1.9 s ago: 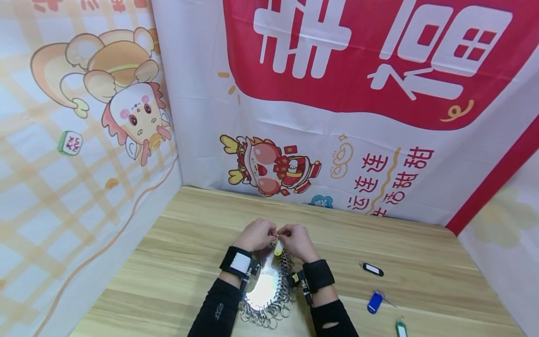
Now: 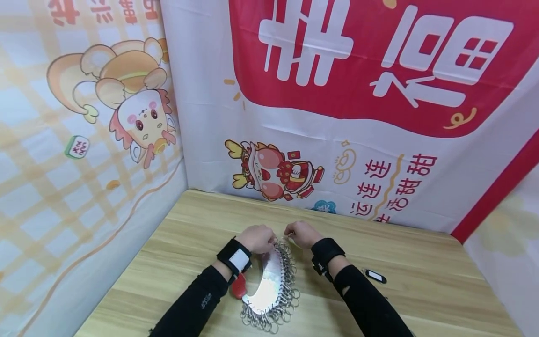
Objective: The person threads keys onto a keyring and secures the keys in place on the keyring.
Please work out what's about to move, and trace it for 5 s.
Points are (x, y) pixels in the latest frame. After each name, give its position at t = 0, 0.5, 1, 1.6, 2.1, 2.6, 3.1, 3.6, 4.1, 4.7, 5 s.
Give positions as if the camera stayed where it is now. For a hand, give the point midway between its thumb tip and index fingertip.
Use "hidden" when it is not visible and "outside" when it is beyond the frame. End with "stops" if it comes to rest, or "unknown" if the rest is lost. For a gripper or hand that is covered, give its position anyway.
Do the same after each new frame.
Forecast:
key with black tag: (376, 276) (376, 276) (376, 276) (376, 276) (376, 276) (373, 275) (371, 274) (368, 270) (375, 270) (343, 251) (330, 247)
left hand: (265, 245) (263, 246) (264, 245) (275, 249) (283, 251) (288, 252) (290, 253) (291, 256) (287, 254) stops
right hand: (284, 235) (282, 233) (286, 233) (330, 250) (363, 263) (374, 275) (366, 271) (361, 273) (365, 261) (342, 241) (326, 236)

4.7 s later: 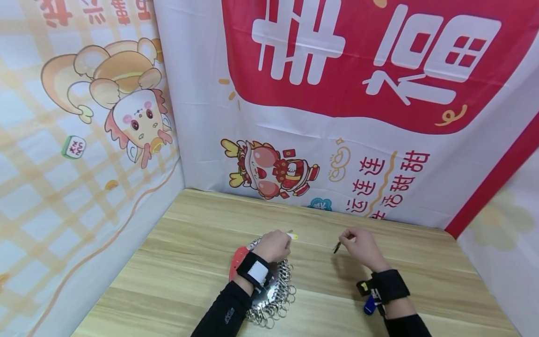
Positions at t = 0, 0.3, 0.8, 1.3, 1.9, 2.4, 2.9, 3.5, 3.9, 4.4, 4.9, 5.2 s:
key with black tag: (338, 247) (324, 244) (315, 249) (303, 252) (298, 257) stops
right hand: (336, 238) (321, 233) (304, 239) (292, 241) (286, 247) stops

